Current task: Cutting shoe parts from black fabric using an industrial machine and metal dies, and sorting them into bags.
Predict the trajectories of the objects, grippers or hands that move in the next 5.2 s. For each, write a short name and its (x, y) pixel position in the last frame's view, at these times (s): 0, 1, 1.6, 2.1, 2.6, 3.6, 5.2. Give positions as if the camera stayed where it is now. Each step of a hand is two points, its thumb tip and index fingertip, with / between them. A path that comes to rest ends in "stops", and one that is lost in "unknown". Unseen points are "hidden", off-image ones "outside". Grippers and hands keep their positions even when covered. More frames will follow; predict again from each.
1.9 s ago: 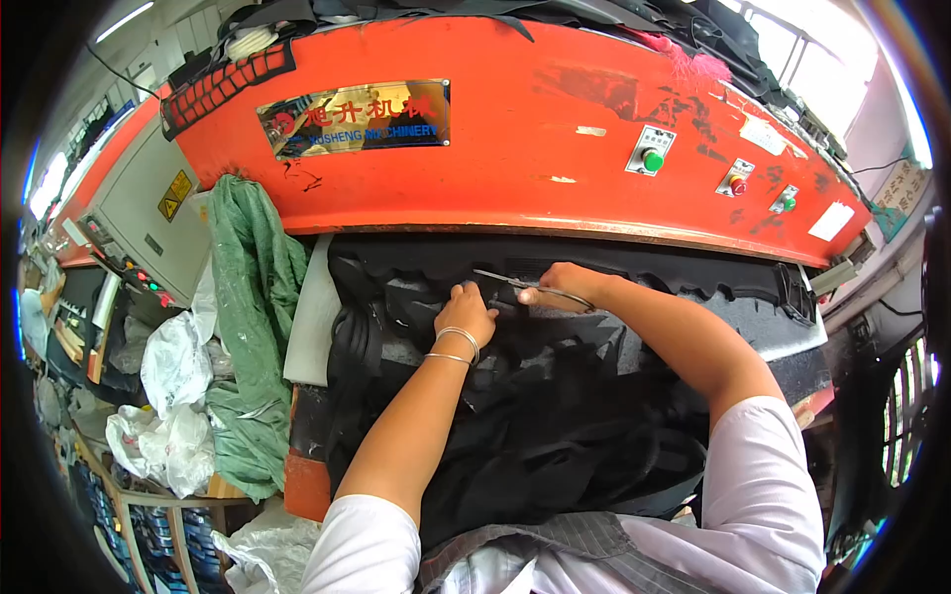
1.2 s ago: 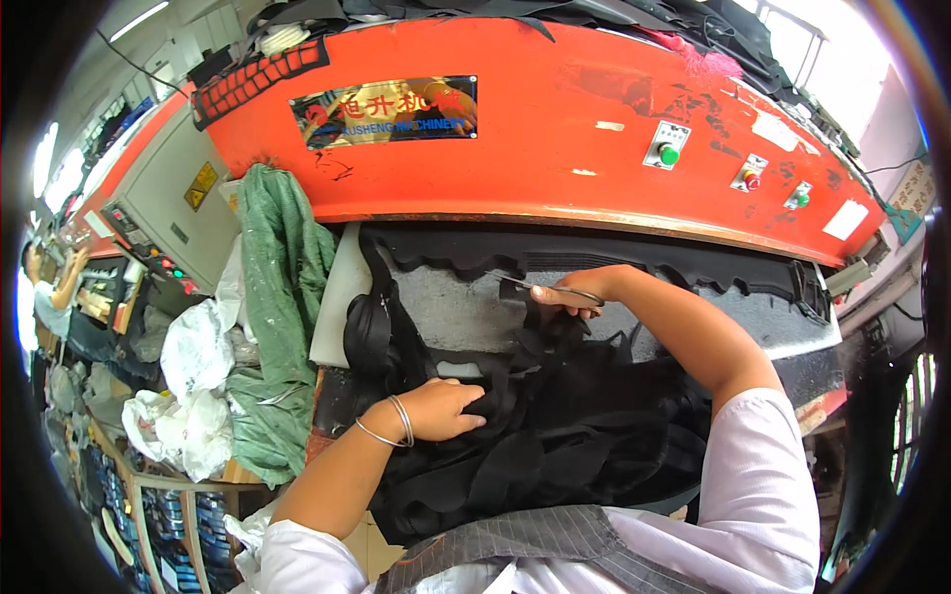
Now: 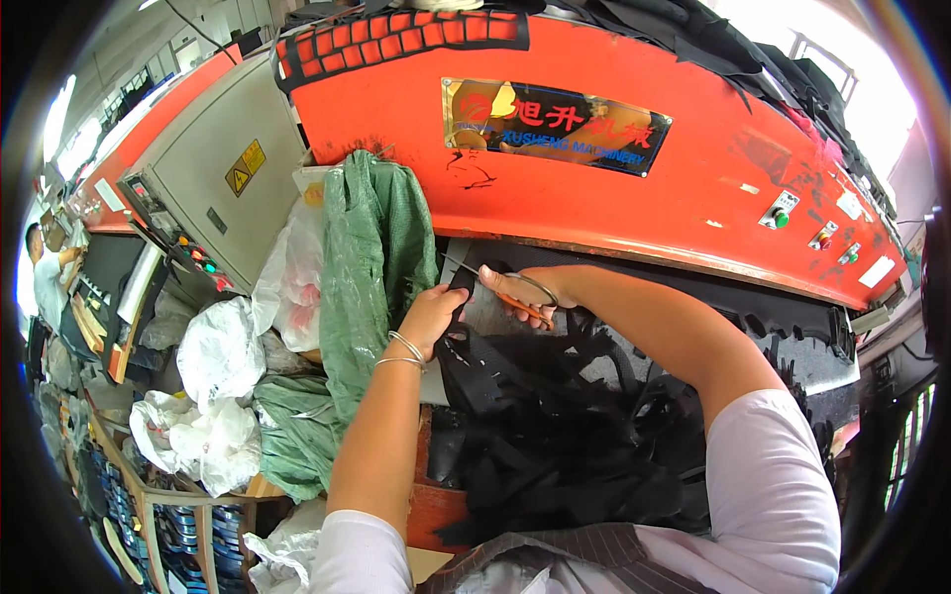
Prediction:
orange-handled scissors: (502, 294) (817, 128) (822, 134) stops
bundle of black fabric scraps: (572, 431) (620, 436) (620, 436) (602, 446) (550, 299) (386, 352) hidden
green woven sack: (374, 267) (294, 297) (378, 330) (375, 325) (315, 342) (340, 208) (353, 361)
left hand: (467, 290)/(472, 300) (281, 388)/(260, 380) (376, 450)/(332, 440) (359, 397)/(345, 387) (315, 416)/(335, 416) (319, 441)/(317, 428) (239, 455)/(228, 434)
right hand: (486, 270)/(519, 317) (796, 136)/(814, 140) (824, 390)/(829, 348) (676, 518)/(693, 482) (383, 250)/(394, 242) (377, 395)/(369, 340) (307, 342)/(309, 321)

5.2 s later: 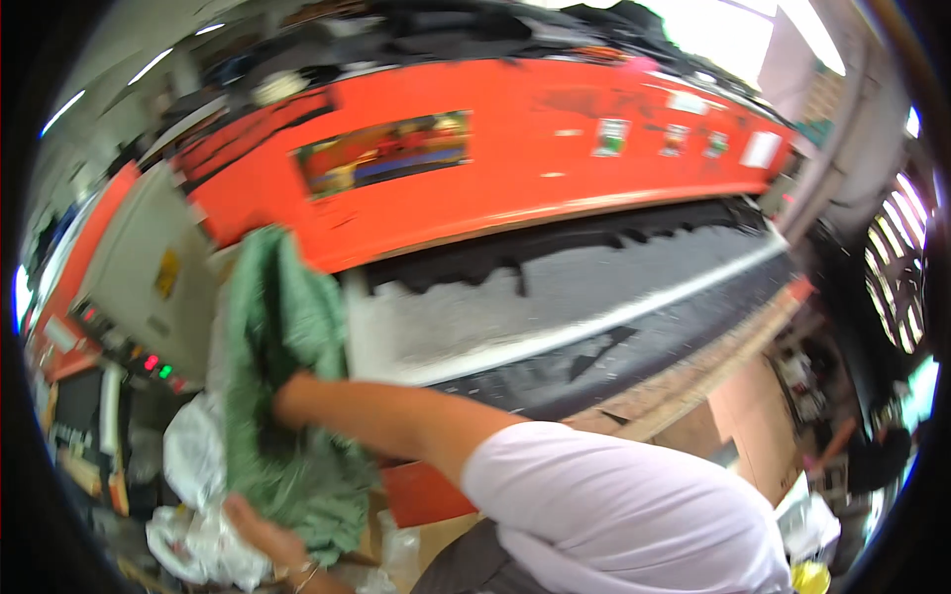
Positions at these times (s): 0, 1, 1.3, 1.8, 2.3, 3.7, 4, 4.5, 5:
green woven sack: (290, 371) (426, 281) stops
layered black fabric sheet: (572, 242) (590, 230) (587, 240) (595, 253) (611, 250) (637, 249) (632, 258) (591, 266) (591, 266)
wavy metal cutting die: (747, 217) (747, 217) (747, 217) (747, 217) (747, 217) (792, 208) (788, 206) (600, 263) (500, 282)
left hand: (238, 500)/(225, 489) (450, 243)/(441, 252) (474, 239)/(461, 244) (504, 276)/(494, 287) (496, 297)/(481, 317) (575, 281)/(546, 295) (547, 315)/(532, 314) (425, 351)/(386, 351) (428, 352)/(415, 332)
right hand: (263, 392)/(259, 375) (702, 196)/(703, 204) (699, 198)/(696, 202) (704, 222)/(704, 230) (708, 230)/(710, 242) (774, 246)/(776, 246) (782, 233)/(785, 236) (587, 275)/(590, 280) (539, 308)/(535, 271)

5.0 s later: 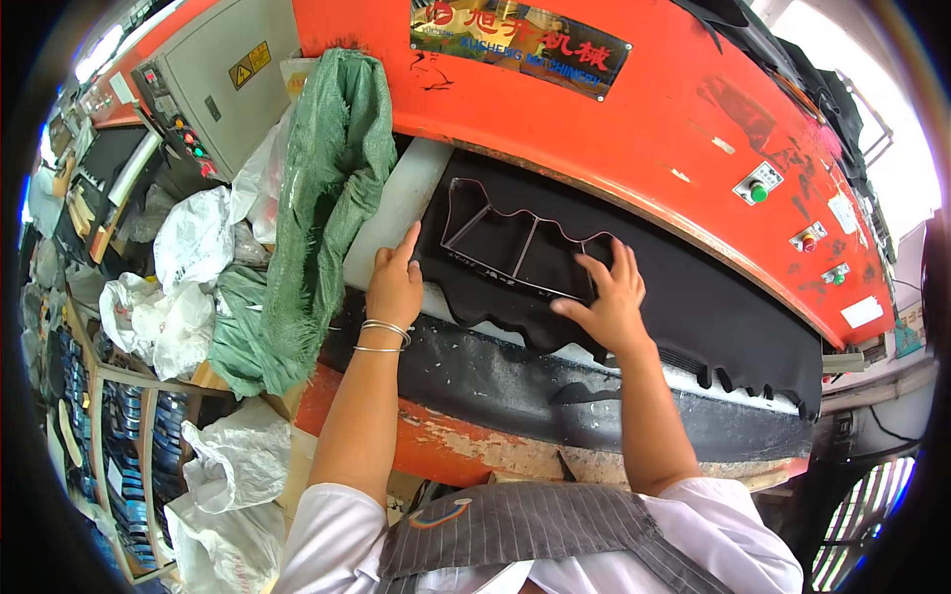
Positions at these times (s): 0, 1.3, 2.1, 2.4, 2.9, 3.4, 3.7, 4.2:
wavy metal cutting die: (523, 245) (517, 258) (530, 270) stops
left hand: (415, 267)/(415, 238) (433, 271)/(424, 260) (670, 324)/(669, 306) (815, 366)/(805, 356) (747, 329)/(724, 332) (657, 375)/(643, 376) (643, 404)/(627, 405) (494, 332)/(486, 324)
right hand: (559, 299)/(581, 258) (577, 331)/(591, 316) (843, 334)/(853, 324) (881, 331)/(882, 336) (877, 318)/(881, 324) (870, 318)/(875, 321) (820, 323)/(839, 305) (669, 271)/(671, 192)

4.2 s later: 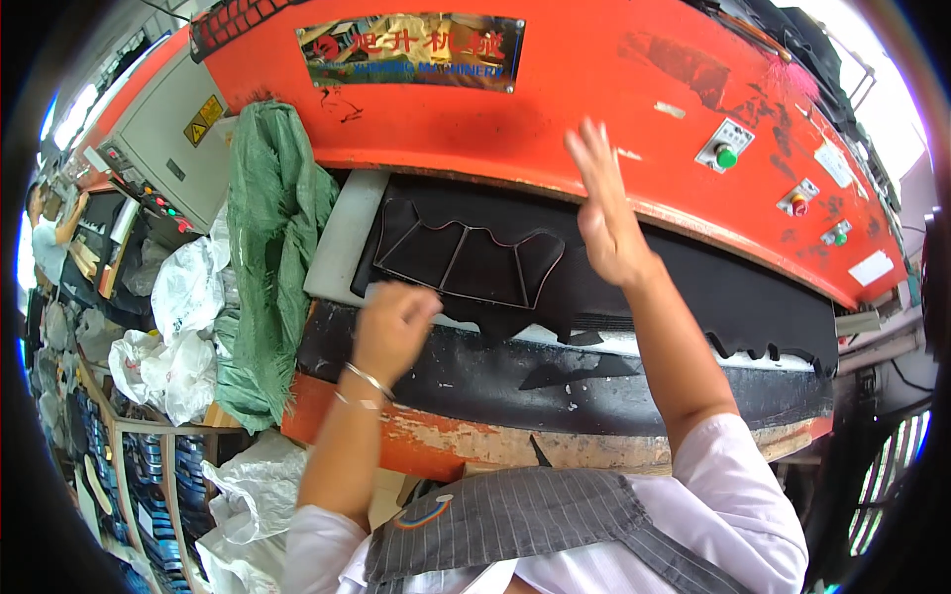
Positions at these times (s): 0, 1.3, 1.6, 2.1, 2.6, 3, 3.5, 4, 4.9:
wavy metal cutting die: (465, 258) (425, 178) (465, 198) (453, 187) (460, 186) (466, 184) hidden hidden (504, 164)
left hand: (440, 312)/(433, 305) (410, 280)/(403, 244) (384, 223)/(380, 206) (396, 209)/(387, 203) (391, 203)/(383, 200) (389, 191)/(380, 188) (717, 186)/(703, 186) (701, 257)/(672, 270) (573, 416)/(554, 421)
right hand: (580, 210)/(573, 133) (488, 239)/(505, 236) (494, 247)/(507, 236) (502, 240)/(502, 211) (529, 234)/(537, 211) (536, 228)/(545, 197) (841, 202)/(849, 202) (869, 208)/(871, 209) (542, 262)/(544, 253)

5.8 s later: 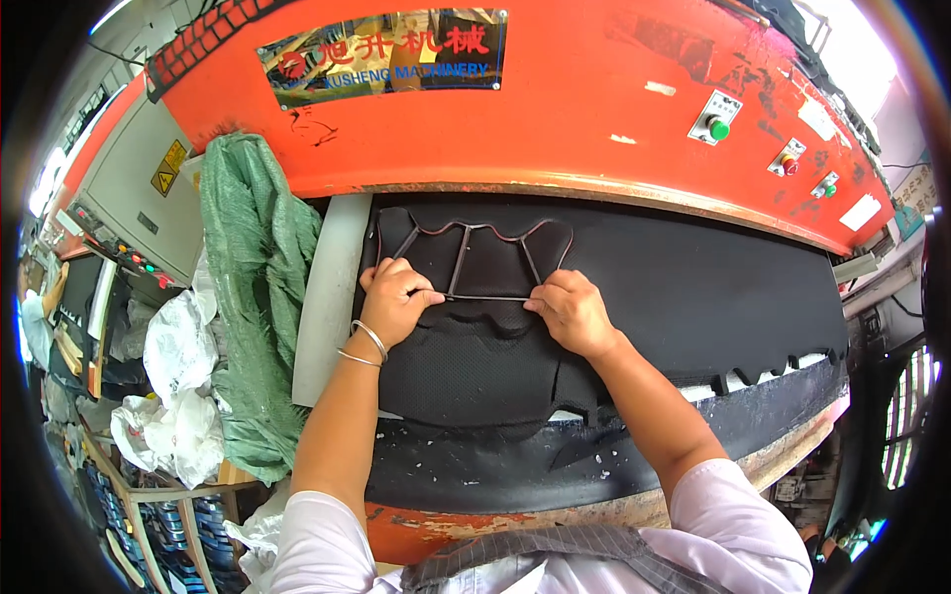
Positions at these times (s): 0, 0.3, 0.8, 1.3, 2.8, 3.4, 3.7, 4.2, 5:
wavy metal cutting die: (468, 260) (457, 252) (473, 237) (728, 178) (685, 344) (659, 345) (665, 339) (694, 347) hidden
left hand: (439, 298)/(427, 295) (439, 295)/(425, 288) (447, 254)/(426, 236) (437, 259)/(431, 232) (606, 409)/(579, 378) (600, 403)/(579, 383) (595, 398)/(580, 380) (594, 395)/(574, 375) (795, 371)/(780, 387)
right hand: (530, 302)/(539, 298) (511, 279)/(522, 258) (494, 306)/(491, 293) (653, 221)/(639, 196) (716, 359)/(727, 352) (710, 383)/(726, 321) (708, 378)/(723, 321) (721, 370)/(742, 314) (881, 288)/(885, 278)

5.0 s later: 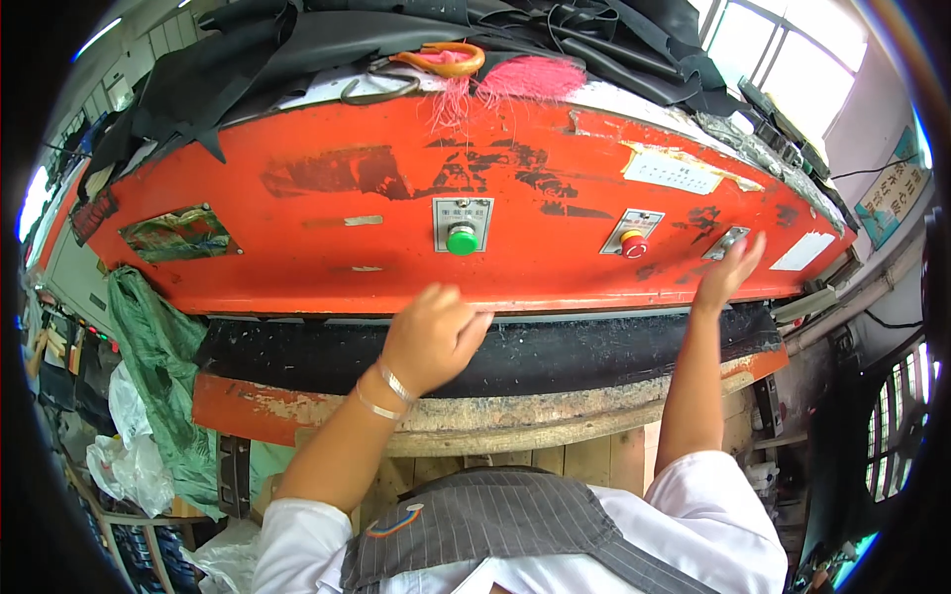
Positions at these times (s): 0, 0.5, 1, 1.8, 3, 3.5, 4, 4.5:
wavy metal cutting die: hidden hidden (430, 272) (419, 246) (420, 211) (422, 214) (431, 214) hidden
left hand: (484, 321)/(461, 335) (426, 441)/(422, 442) (414, 425)/(407, 427) (401, 274)/(390, 250) (388, 245)/(383, 236) (391, 252)/(383, 239) (385, 246)/(375, 234) (473, 177)/(467, 179)
right hand: (738, 244)/(756, 234) (485, 464)/(486, 437) (482, 446)/(487, 426) (454, 290)/(472, 286) (492, 246)/(514, 212) (494, 253)/(512, 217) (490, 246)/(509, 209) (706, 157)/(724, 166)

